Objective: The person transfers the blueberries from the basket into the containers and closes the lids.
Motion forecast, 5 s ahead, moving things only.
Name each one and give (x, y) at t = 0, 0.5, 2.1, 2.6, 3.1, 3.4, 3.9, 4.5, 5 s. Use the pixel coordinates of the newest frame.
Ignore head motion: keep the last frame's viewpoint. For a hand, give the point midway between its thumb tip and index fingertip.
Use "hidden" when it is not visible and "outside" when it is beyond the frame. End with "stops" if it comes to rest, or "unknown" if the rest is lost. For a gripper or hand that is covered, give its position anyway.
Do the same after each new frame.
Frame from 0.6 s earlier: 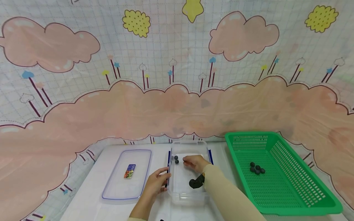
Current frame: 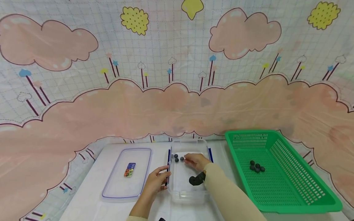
dark blueberry: (262, 169) (262, 169) (262, 169) (262, 170) (262, 170) (263, 169) (263, 166) (260, 161) (259, 160)
right hand: (181, 157) (182, 151) (258, 167) (258, 167) (257, 168) (258, 167) (258, 164) (257, 160) (255, 158)

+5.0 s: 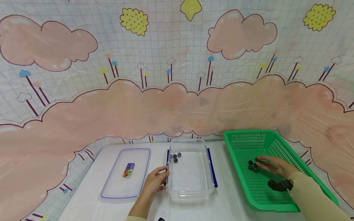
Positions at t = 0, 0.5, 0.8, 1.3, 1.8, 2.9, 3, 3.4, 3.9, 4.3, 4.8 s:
dark blueberry: (257, 159) (254, 158) (251, 156) (245, 153) (240, 151) (223, 149) (220, 149) (215, 150) (206, 152) (200, 153) (193, 154)
right hand: (254, 157) (250, 156) (247, 155) (240, 153) (235, 150) (219, 148) (216, 148) (210, 148) (202, 150) (196, 151) (189, 152)

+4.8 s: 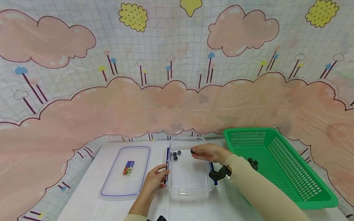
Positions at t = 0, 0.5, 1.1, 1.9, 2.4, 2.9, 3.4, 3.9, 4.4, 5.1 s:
dark blueberry: (192, 152) (187, 152) (182, 156) (182, 157) stops
right hand: (189, 150) (183, 151) (178, 155) (178, 156) (179, 150) (222, 128) (254, 147) (252, 157) stops

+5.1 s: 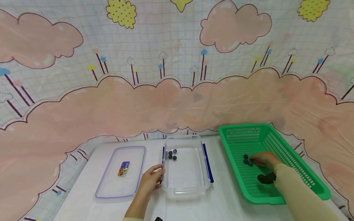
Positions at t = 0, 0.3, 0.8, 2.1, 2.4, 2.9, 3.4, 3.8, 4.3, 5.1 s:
dark blueberry: (251, 160) (253, 160) (253, 159) (251, 151) (250, 149) (249, 147) (244, 148) (238, 148) (234, 149) (225, 148)
right hand: (247, 158) (248, 157) (248, 157) (246, 149) (245, 146) (244, 145) (240, 145) (234, 146) (230, 147) (220, 146)

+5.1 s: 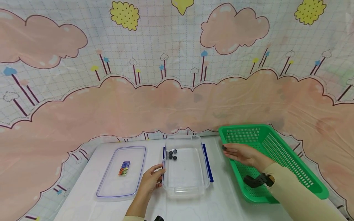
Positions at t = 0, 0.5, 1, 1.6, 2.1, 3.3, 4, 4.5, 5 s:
dark blueberry: (224, 147) (216, 146) (205, 147) (196, 147) (187, 147) (180, 153) (175, 154) stops
right hand: (220, 145) (213, 144) (201, 146) (191, 145) (183, 145) (176, 151) (178, 151) (191, 133) (237, 133)

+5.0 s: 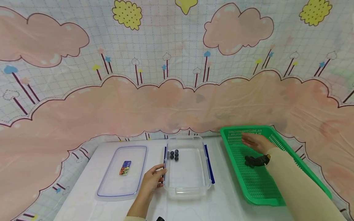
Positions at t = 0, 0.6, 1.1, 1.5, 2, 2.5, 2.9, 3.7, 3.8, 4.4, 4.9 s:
dark blueberry: (247, 158) (247, 158) (246, 158) (246, 158) (247, 154) (243, 149) (238, 149) (230, 147) (229, 147) (220, 145) (211, 144)
right hand: (239, 134) (245, 151) (242, 156) (243, 157) (242, 153) (238, 148) (234, 147) (225, 145) (223, 145) (217, 144) (208, 143)

